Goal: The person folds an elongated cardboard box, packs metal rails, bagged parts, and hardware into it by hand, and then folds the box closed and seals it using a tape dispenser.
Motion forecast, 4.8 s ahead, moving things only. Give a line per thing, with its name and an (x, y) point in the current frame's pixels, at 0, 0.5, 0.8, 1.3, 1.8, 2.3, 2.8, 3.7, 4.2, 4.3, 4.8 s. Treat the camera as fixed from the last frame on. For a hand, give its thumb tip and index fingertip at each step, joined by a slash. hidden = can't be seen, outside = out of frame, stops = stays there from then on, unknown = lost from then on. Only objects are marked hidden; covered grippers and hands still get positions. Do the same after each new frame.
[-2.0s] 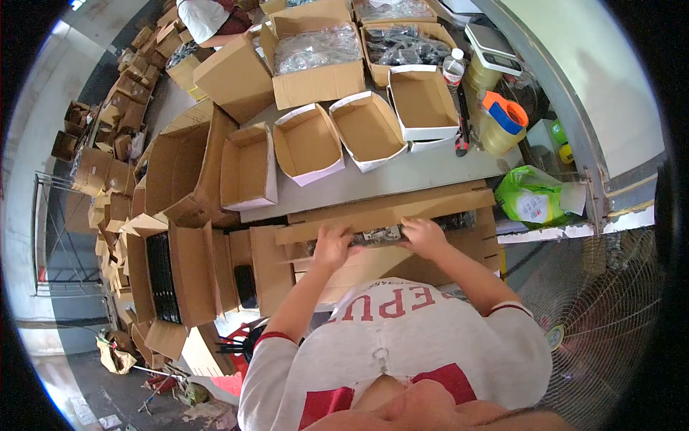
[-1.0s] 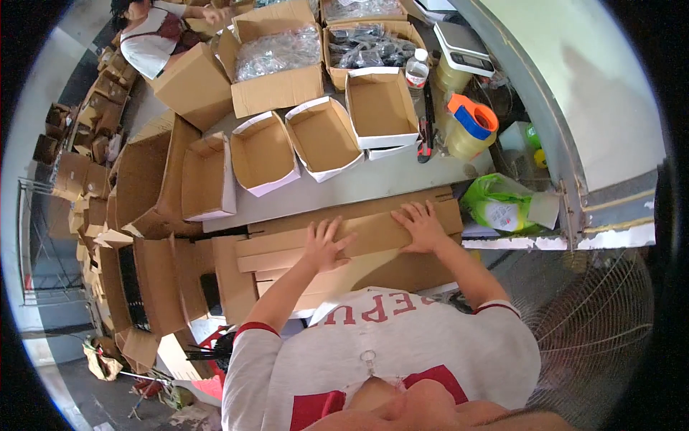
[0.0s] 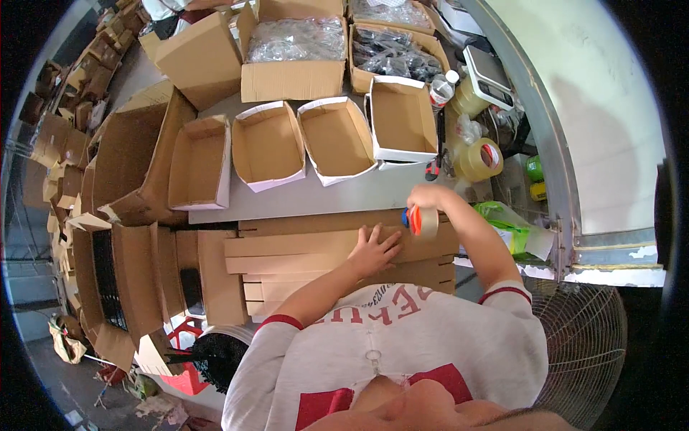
long folded cardboard box: (342, 248) (341, 248) (346, 246) (346, 242) (333, 245) (314, 246) (326, 246) (320, 244) (303, 250) stops
blue and orange tape dispenser: (420, 221) (415, 233) (414, 289) (401, 302) (329, 249) (314, 218) (311, 291) (364, 251) stops
left hand: (391, 265)/(401, 245) (393, 262)/(400, 241) (390, 261)/(399, 238) (413, 246)/(419, 224) (291, 269)/(298, 247) (295, 268)/(297, 249) (292, 265)/(295, 247) (309, 266)/(286, 246) (266, 244)/(250, 251) (263, 247)/(247, 256) (267, 244)/(267, 247)
right hand: (408, 206)/(409, 205) (414, 229)/(413, 217) (412, 296)/(414, 277) (403, 300)/(405, 286) (323, 237)/(324, 226) (293, 203)/(298, 206) (305, 300)/(304, 280) (316, 241)/(313, 226) (256, 245)/(257, 244) (253, 239)/(257, 235) (247, 234)/(253, 227)

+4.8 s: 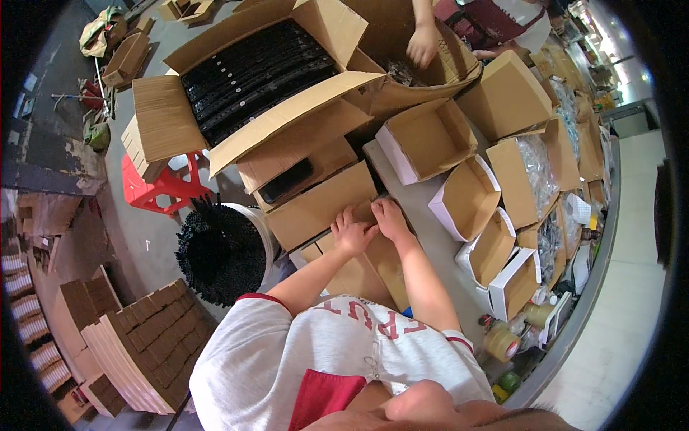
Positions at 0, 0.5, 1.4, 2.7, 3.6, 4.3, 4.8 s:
long folded cardboard box: (390, 269) (406, 280) (400, 286) (412, 295) (369, 311) (363, 304) (362, 307)
blue and orange tape dispenser: (407, 312) (427, 308) (385, 240) (437, 335) (385, 335) stops
left hand: (375, 231)/(366, 229) (377, 228)/(370, 224) (371, 211)/(374, 218) (393, 295)/(414, 264) (418, 343)/(414, 332) (397, 349)/(404, 337) (396, 350)/(398, 345)
right hand: (372, 206)/(375, 205) (397, 314)/(409, 308) (388, 265)/(398, 242) (435, 352)/(439, 332) (389, 357)/(399, 371) (387, 344)/(388, 353) (395, 348)/(401, 343)

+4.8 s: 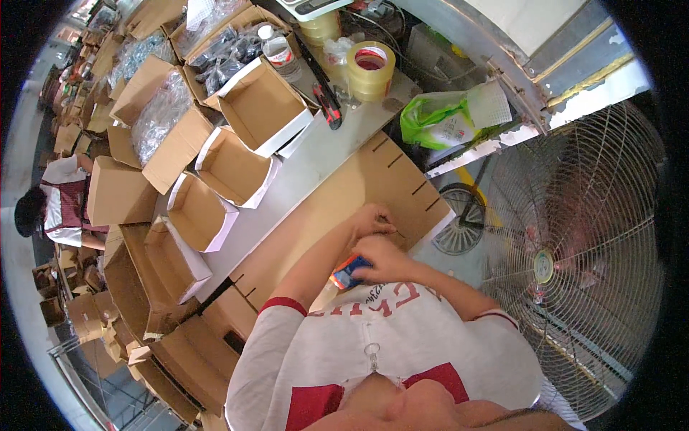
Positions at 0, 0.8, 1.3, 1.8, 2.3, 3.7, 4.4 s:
long folded cardboard box: (326, 293) (338, 282) (331, 290) (316, 305) (306, 346) outside outside
blue and orange tape dispenser: (351, 270) (401, 211) (410, 190) (415, 191) hidden hidden hidden
left hand: (392, 232)/(390, 225) (393, 227)/(386, 223) (409, 243)/(390, 223) (316, 317)/(306, 292) (308, 358)/(295, 342) outside outside
right hand: (357, 275)/(358, 257) (404, 206)/(413, 192) (411, 186)/(427, 189) (389, 223)/(392, 201) (384, 184)/(379, 183) (388, 388)/(389, 382) (386, 405)/(386, 398)

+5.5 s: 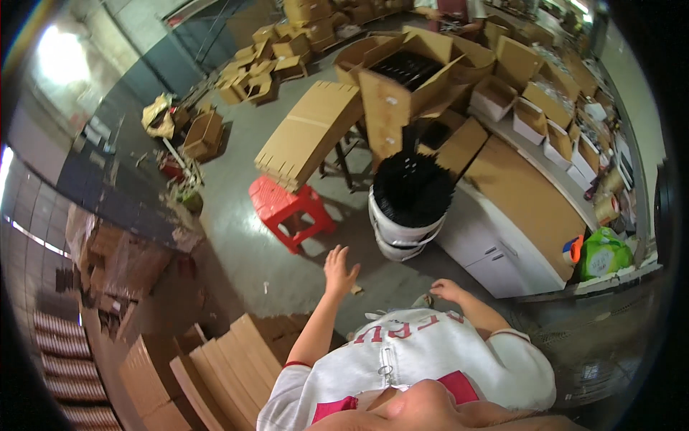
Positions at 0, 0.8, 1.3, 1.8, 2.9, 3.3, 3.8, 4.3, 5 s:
blue and orange tape dispenser: (573, 250) (573, 250) (573, 250) (570, 255) (615, 198) stops
flat slotted cardboard box blank: (527, 199) (527, 199) (527, 199) (527, 199) (524, 210) (517, 217) (517, 215) (526, 207) (532, 196)
bunch of thin black rods: (409, 145) (394, 144) (396, 135) (536, 161) (529, 183) (523, 187) stops
left hand: (357, 266)/(346, 247) (390, 148)/(387, 153) (380, 148)/(377, 150) (550, 192)/(544, 188) (509, 203)/(518, 188) (501, 211)/(511, 196) (505, 185)/(512, 166) (504, 181)/(511, 170) (496, 208)/(505, 188)
right hand: (430, 291)/(431, 287) (495, 291)/(496, 292) (518, 240)/(519, 238) (556, 258)/(561, 249) (572, 240)/(577, 246) (560, 253)/(569, 260) (543, 229)/(550, 214) (553, 223)/(556, 216) (557, 201)/(566, 188)

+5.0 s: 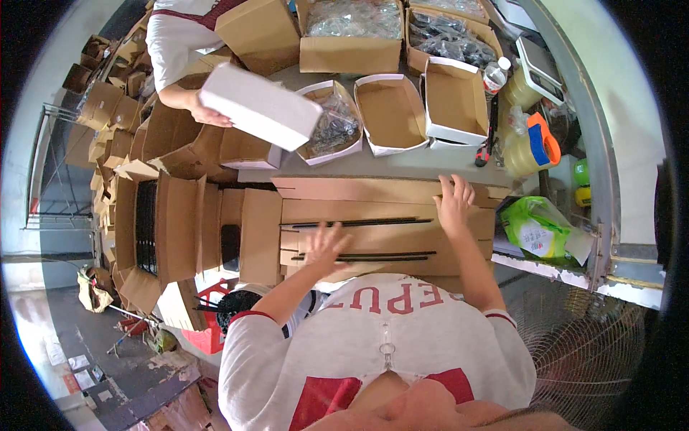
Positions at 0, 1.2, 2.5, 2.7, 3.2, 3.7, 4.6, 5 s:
flat slotted cardboard box blank: (388, 232) (371, 221) (385, 228) stops
bunch of thin black rods: (361, 239) (367, 203) (365, 214) (362, 213) hidden hidden hidden hidden
black metal rails: hidden (133, 232) (365, 209) (363, 208) (355, 209) stops
clear bag of dark parts: hidden hidden hidden hidden (347, 132) (431, 190) (429, 225) (430, 219)
clear bag of small hardware: hidden hidden hidden hidden (310, 129) (314, 94) (419, 219) (419, 219)
left hand: (349, 269)/(349, 235) (147, 231)/(134, 229) (352, 214)/(357, 203) (350, 214)/(356, 201) (326, 142)/(316, 131) (307, 90)/(307, 92) (310, 113)/(308, 109) (304, 107)/(299, 107)
right hand: (435, 199)/(443, 176) (418, 211)/(434, 199) (418, 220)/(432, 207) (417, 215)/(427, 204) (361, 118)/(366, 115) (450, 190)/(453, 193) (443, 226)/(446, 217) (444, 219)/(454, 210)

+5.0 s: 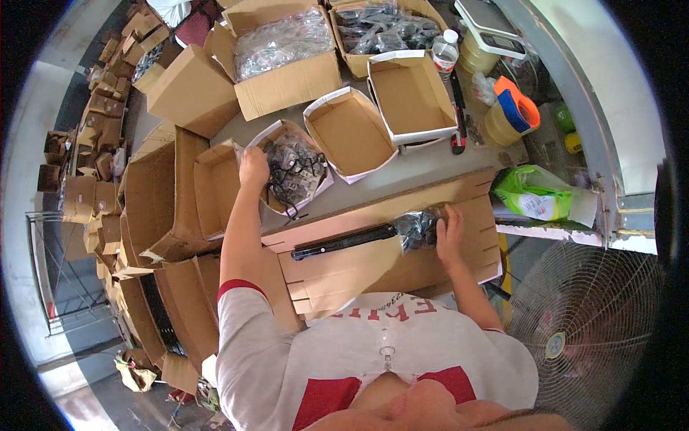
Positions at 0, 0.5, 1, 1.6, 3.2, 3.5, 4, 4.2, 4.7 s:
clear bag of black round parts: (274, 159) (275, 156) (332, 182) (454, 226) stops
bent black wire hook: (286, 189) (286, 189) (286, 189) (331, 196) (393, 236) (390, 278) (393, 276) (401, 269) (410, 265)
bent black wire hook: hidden hidden hidden (288, 174) (386, 252) (374, 263) (372, 237) (301, 155) (287, 151)
left hand: (265, 155)/(260, 156) (255, 152)/(256, 151) (318, 189)/(322, 187) (324, 207)/(316, 203) (381, 261)/(378, 256) (368, 261)/(368, 265) (371, 245)/(366, 243) (303, 179)/(303, 174) (283, 179)/(279, 173)
right hand: (439, 221)/(446, 207) (450, 226)/(455, 217) (379, 222)/(383, 201) (465, 227)/(467, 212) (396, 219)/(387, 222) (384, 255)/(385, 270) (389, 259)/(383, 270) (397, 253)/(392, 262) (406, 243)/(404, 250)

